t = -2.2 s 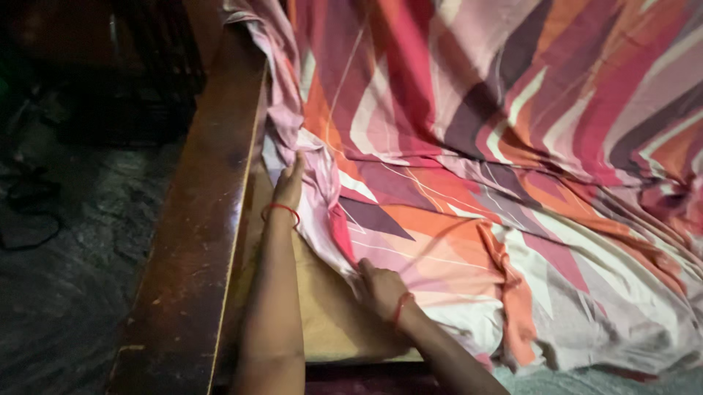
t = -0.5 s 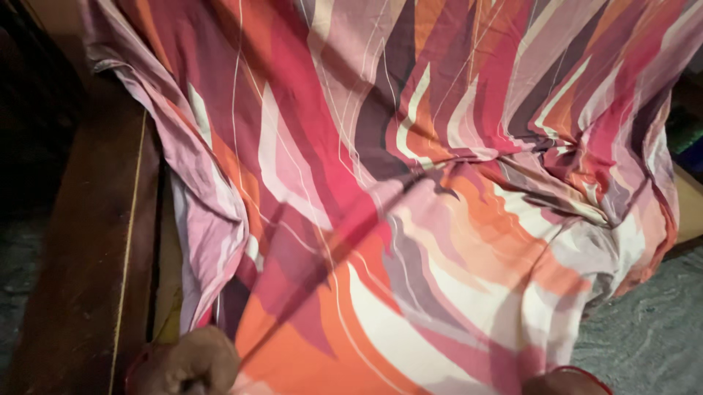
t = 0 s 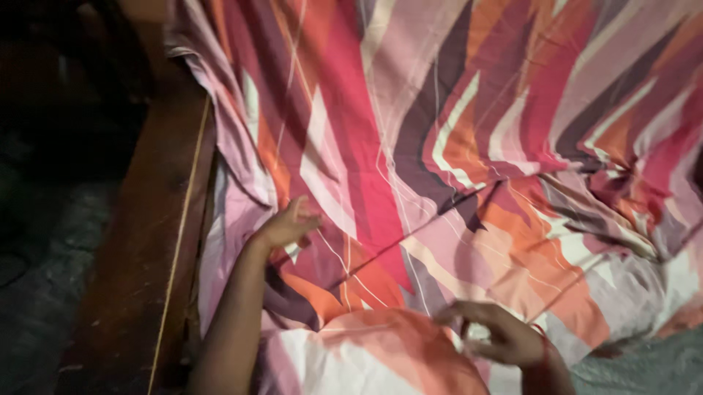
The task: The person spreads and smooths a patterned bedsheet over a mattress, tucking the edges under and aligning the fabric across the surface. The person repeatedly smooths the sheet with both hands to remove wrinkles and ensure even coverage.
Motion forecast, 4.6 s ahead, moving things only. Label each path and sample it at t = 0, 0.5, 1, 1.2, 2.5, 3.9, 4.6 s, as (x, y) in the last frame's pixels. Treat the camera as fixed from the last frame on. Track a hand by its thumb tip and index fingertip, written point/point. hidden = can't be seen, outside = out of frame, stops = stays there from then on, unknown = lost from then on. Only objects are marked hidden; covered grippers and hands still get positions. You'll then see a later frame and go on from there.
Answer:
pink, orange and purple patterned bedsheet: (439, 192) (438, 164) (427, 157) (418, 155) (409, 154) (414, 158) (411, 139)
left hand: (316, 218)/(300, 200) (269, 151)/(238, 145) (282, 164)/(251, 148) (282, 165)/(263, 162) (299, 130)/(260, 128) (256, 122)/(265, 119) (309, 107)/(265, 97)
right hand: (465, 352)/(441, 323) (368, 214)/(376, 193) (375, 166)/(387, 151) (375, 162)/(388, 147) (376, 164)/(388, 151) (376, 162)/(388, 149) (373, 157)/(385, 143)

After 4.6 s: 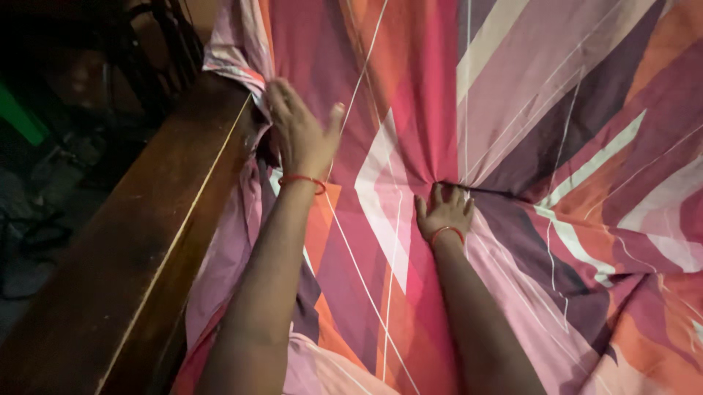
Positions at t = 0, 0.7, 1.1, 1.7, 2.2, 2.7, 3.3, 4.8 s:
left hand: (338, 111)/(279, 83) (272, 11)/(241, 20) (281, 1)/outside outside/(274, 1) outside/(270, 13) (331, 109)/(290, 89) (330, 88)/(272, 82) (270, 113)/(267, 102)

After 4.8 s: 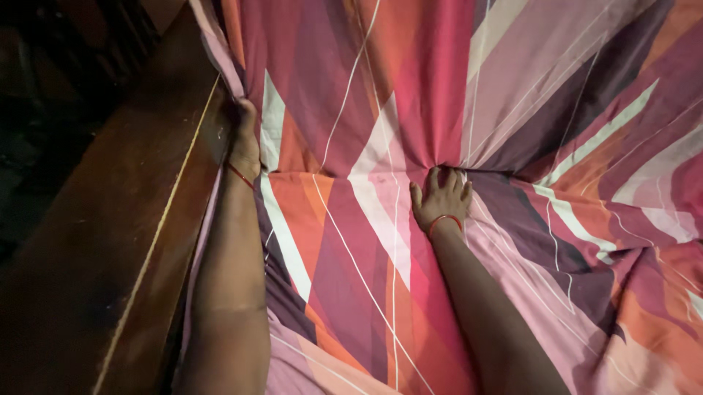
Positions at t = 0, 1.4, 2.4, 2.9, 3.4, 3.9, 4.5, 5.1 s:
pink, orange and purple patterned bedsheet: (478, 187) (479, 182) (493, 176) (489, 177) (479, 182) (461, 206) (471, 244) (464, 272)
left hand: (246, 101)/(242, 88) (285, 121)/(244, 103) outside outside (317, 113)/(279, 90) (330, 177)/(289, 148) (293, 235)/(263, 197) (204, 188)/(184, 177)
right hand: (413, 186)/(437, 167) (412, 186)/(437, 168) (411, 183)/(435, 165) (412, 182)/(437, 164) (408, 185)/(431, 166) (403, 185)/(423, 163) (380, 267)/(403, 246) (436, 168)/(438, 168)

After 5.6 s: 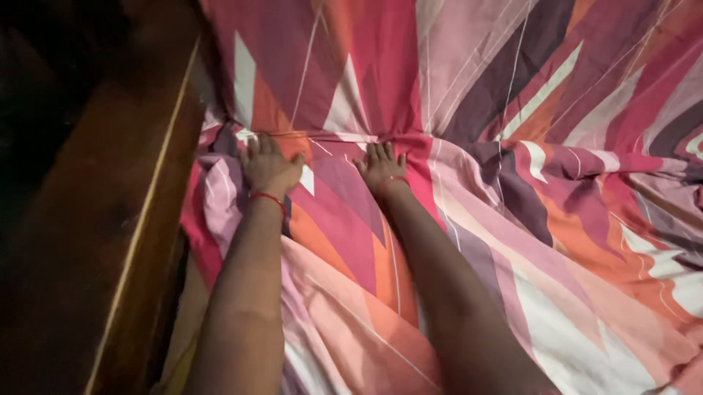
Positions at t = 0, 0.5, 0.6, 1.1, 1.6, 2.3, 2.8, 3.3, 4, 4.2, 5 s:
pink, orange and purple patterned bedsheet: (456, 176) (432, 167) (429, 178) (433, 181) (434, 185) (426, 180) (437, 158) (423, 125) (422, 173) (414, 182) (433, 174)
left hand: (299, 152)/(271, 137) (294, 144)/(281, 155) (293, 145)/(280, 157) (293, 148)/(277, 163) (299, 148)/(278, 157) (286, 144)/(267, 154) (287, 144)/(270, 153) (263, 130)/(243, 139) (272, 150)/(246, 143) (269, 153)/(239, 133) (255, 182)/(222, 189)
right hand: (357, 163)/(371, 143) (359, 143)/(366, 145) (361, 140)/(368, 145) (342, 157)/(346, 151) (348, 155)/(349, 148) (356, 143)/(357, 144) (353, 151)/(359, 144) (328, 142)/(340, 154) (414, 162)/(427, 146) (421, 159)/(430, 152) (455, 157)/(456, 161)

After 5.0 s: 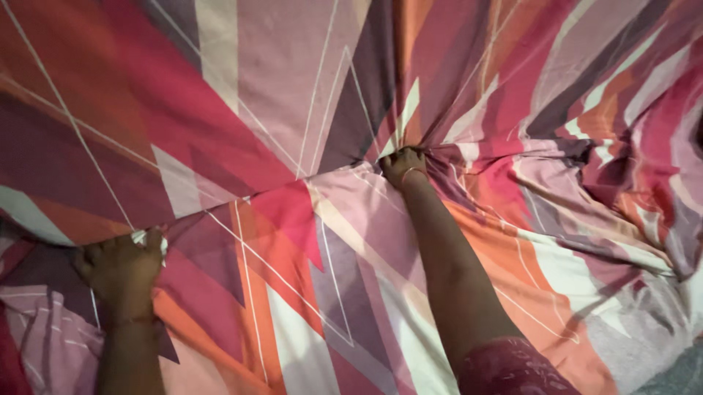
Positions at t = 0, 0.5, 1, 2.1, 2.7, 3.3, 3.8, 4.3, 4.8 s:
pink, orange and purple patterned bedsheet: (362, 187) (361, 186) (377, 192) (322, 278) (319, 225) (320, 195) (324, 173) (300, 135) (299, 120)
left hand: (167, 234)/(132, 247) (358, 198)/(340, 170) (370, 196)/(349, 171) outside (140, 277)/(114, 259) (170, 240)/(127, 231) (135, 254)/(72, 235) outside outside
right hand: (386, 161)/(390, 161) (398, 154)/(401, 153) (413, 164)/(415, 161) (439, 392)/(447, 385) (333, 268)/(331, 242) (301, 179)/(311, 161) (263, 234)/(267, 202) (248, 239)/(254, 210) (235, 234)/(243, 205)

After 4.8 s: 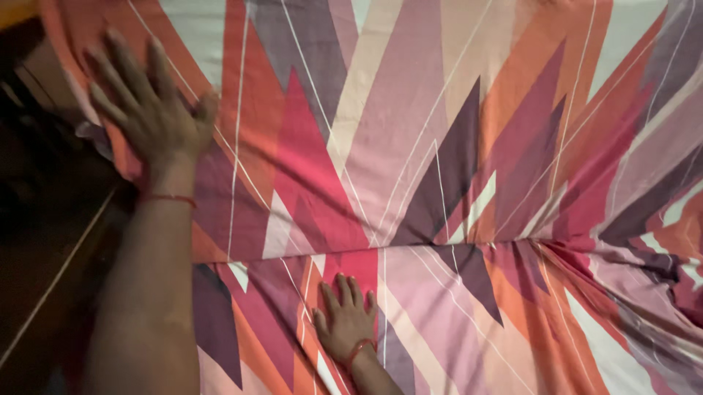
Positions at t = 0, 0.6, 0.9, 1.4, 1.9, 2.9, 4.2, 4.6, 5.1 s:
pink, orange and purple patterned bedsheet: (406, 225) (403, 250) (389, 256) (387, 245) (397, 257) (363, 370) (377, 280) (371, 278) (377, 276)
left hand: (216, 83)/(148, 37) (219, 295)/(173, 266) (225, 329)/(189, 305) (226, 328)/(194, 307) (230, 315)/(195, 292) outside (170, 294)/(139, 296) (159, 290)/(132, 285) (161, 279)/(160, 280)
right hand: (316, 312)/(325, 282) (402, 175)/(411, 154) (412, 24)/outside (462, 50)/(468, 25) (392, 234)/(430, 203) outside (251, 375)/(261, 330) (246, 367)/(256, 323) (243, 370)/(253, 326)

